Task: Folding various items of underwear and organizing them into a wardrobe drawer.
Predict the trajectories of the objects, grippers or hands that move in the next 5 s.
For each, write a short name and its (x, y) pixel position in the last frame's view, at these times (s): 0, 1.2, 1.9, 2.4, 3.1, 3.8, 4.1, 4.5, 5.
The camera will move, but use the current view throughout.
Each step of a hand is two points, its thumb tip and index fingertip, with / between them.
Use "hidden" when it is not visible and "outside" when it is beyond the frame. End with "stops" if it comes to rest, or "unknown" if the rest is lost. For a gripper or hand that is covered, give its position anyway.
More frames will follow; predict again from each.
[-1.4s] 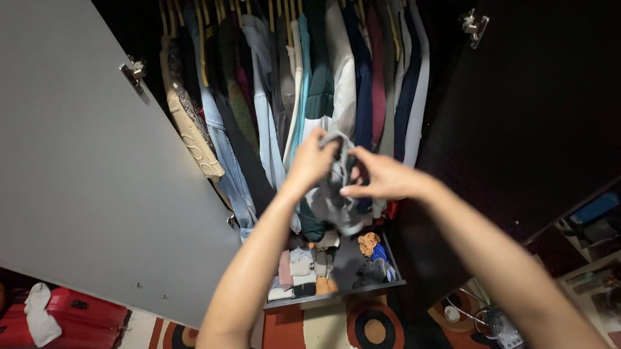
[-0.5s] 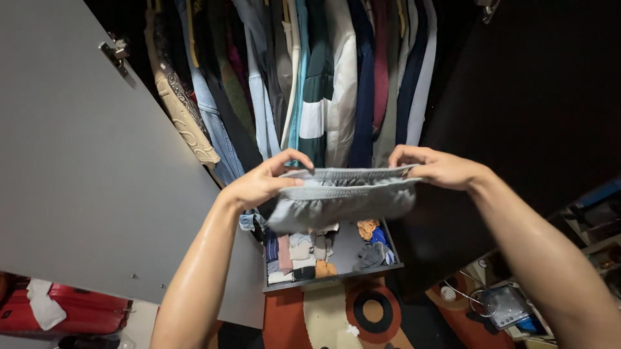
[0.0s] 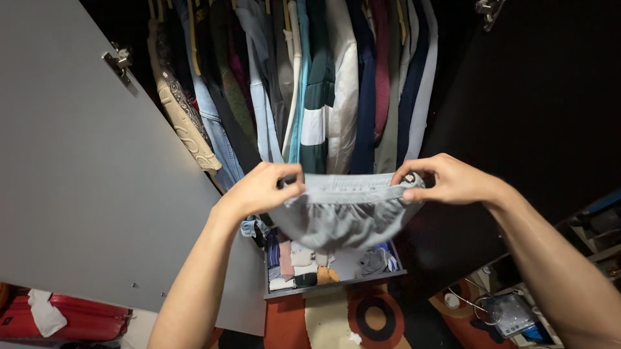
light grey briefs: (347, 211) (353, 151) (407, 238) (405, 206) (356, 200) (351, 204) (361, 196) (350, 204) (349, 184)
left hand: (300, 191)/(302, 191) (346, 148)/(334, 149) (399, 194)/(389, 163) (422, 191)/(393, 132) (353, 195)/(349, 181) (343, 179)/(332, 174) (346, 178)/(340, 173) (357, 194)/(361, 179) (353, 178)/(347, 167)
right hand: (406, 192)/(392, 185) (363, 147)/(376, 143) (431, 164)/(406, 149) (397, 141)/(380, 141) (362, 191)/(362, 178) (357, 178)/(348, 167) (366, 176)/(355, 178) (370, 181)/(358, 192) (348, 181)/(344, 156)

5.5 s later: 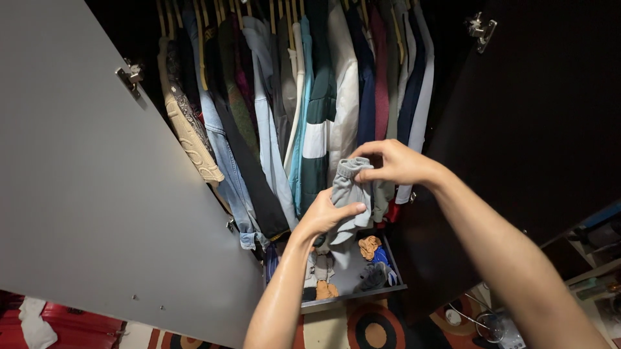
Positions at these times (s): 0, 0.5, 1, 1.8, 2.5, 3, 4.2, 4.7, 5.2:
light grey briefs: (349, 199) (353, 196) (347, 199) (346, 193) (335, 183) (337, 200) (337, 261) hidden hidden
left hand: (363, 208)/(360, 192) (366, 210)/(362, 199) (354, 200)/(355, 191) (356, 202)/(347, 178) (327, 178)/(334, 170) (325, 200)/(337, 192) (322, 320)/(328, 323) (319, 324)/(324, 329) (318, 330)/(323, 336)
right hand: (358, 179)/(348, 164) (359, 168)/(349, 149) (355, 180)/(342, 167) (348, 178)/(349, 162) (349, 192)/(341, 172) (346, 216)/(336, 191) (335, 261)/(342, 255) (330, 249)/(333, 243) (360, 242)/(366, 236)

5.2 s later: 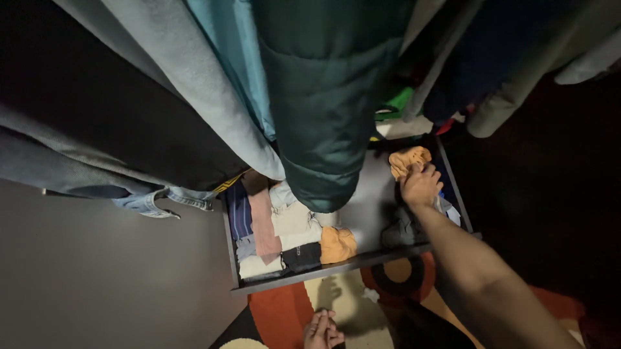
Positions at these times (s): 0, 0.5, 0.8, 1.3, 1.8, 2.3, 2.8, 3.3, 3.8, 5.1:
orange briefs: (408, 162) (430, 198) hidden hidden hidden hidden hidden hidden hidden hidden
left hand: (326, 310)/(334, 314) (363, 323)/(342, 299) unknown
right hand: (404, 175)/(418, 164) (485, 186)/(469, 176) unknown

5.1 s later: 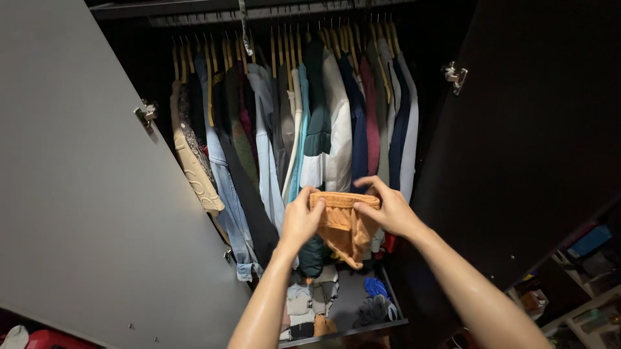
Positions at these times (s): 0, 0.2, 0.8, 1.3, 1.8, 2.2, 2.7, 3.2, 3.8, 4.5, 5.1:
orange briefs: (344, 223) (338, 226) (345, 232) (355, 222) (377, 248) (368, 237) (359, 228) (358, 236) (344, 229) (340, 224) (343, 219)
left hand: (323, 198)/(316, 194) (318, 200)/(316, 195) (323, 205)/(319, 202) (329, 202)/(324, 196) (362, 218)/(370, 207) (362, 210)/(362, 184) (359, 212)/(346, 200) (360, 217)/(362, 202) (341, 212)/(341, 197) (326, 205)/(341, 198) (340, 218)/(338, 209)
right hand: (356, 206)/(358, 190) (358, 219)/(355, 207) (367, 211)/(381, 208) (372, 204)/(371, 195) (401, 205)/(374, 194) (390, 194)/(367, 170) (364, 217)/(357, 195) (358, 203)/(357, 181) (351, 210)/(347, 189) (351, 222)/(345, 205) (347, 221)/(347, 197)

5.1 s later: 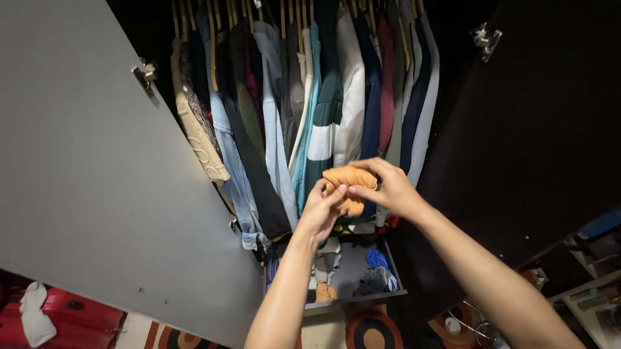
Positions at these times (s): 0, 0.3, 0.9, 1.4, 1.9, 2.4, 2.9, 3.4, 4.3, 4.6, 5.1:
orange briefs: (349, 186) (338, 197) (329, 320) (329, 294) (336, 288) (324, 280) (332, 277) stops
dark grey boxer briefs: (376, 281) (376, 281) (376, 281) (376, 281) (376, 281) (376, 281) (367, 286) (367, 252) (363, 241) (349, 239) (358, 234)
left hand: (344, 186)/(343, 177) (330, 195)/(340, 189) (334, 336)/(329, 329) (325, 308)/(322, 305) (318, 296)/(315, 288) (318, 297)/(313, 293) (315, 300)/(312, 297) (328, 276)/(327, 274) (353, 237)/(341, 227) (340, 209)/(330, 208) (315, 201)/(303, 203)
right hand: (351, 190)/(353, 165) (345, 213)/(339, 193) (339, 339)/(337, 322) (335, 315)/(338, 311) (337, 297)/(345, 294) (320, 292)/(331, 288) (374, 284)/(380, 276) (383, 251)/(377, 253) (374, 220)/(369, 211) (371, 216)/(372, 210) (411, 190)/(414, 192)

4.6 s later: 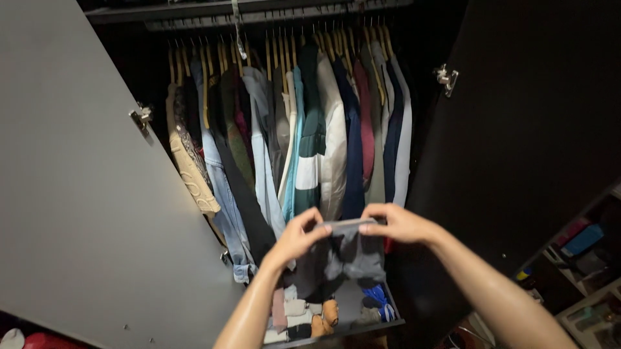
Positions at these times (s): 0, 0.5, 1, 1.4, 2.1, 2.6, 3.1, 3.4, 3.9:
dark grey boxer briefs: (342, 260) (350, 251) (342, 218) (331, 219) (348, 214) (340, 200) (337, 202) (333, 205) (341, 207)
left hand: (330, 228)/(320, 228) (302, 221)/(291, 225) (280, 207)/(289, 204) (273, 184)/(271, 185) (254, 162)/(251, 176) (276, 181)/(268, 169) (274, 178)/(257, 167) (267, 177)/(253, 165) (272, 190)/(273, 187)
right hand: (363, 233)/(363, 228) (399, 200)/(403, 202) (401, 197)/(403, 186) (397, 182)/(397, 173) (418, 151)/(419, 157) (408, 162)/(411, 156) (404, 154)/(412, 152) (405, 162)/(408, 152) (406, 161)/(406, 154)

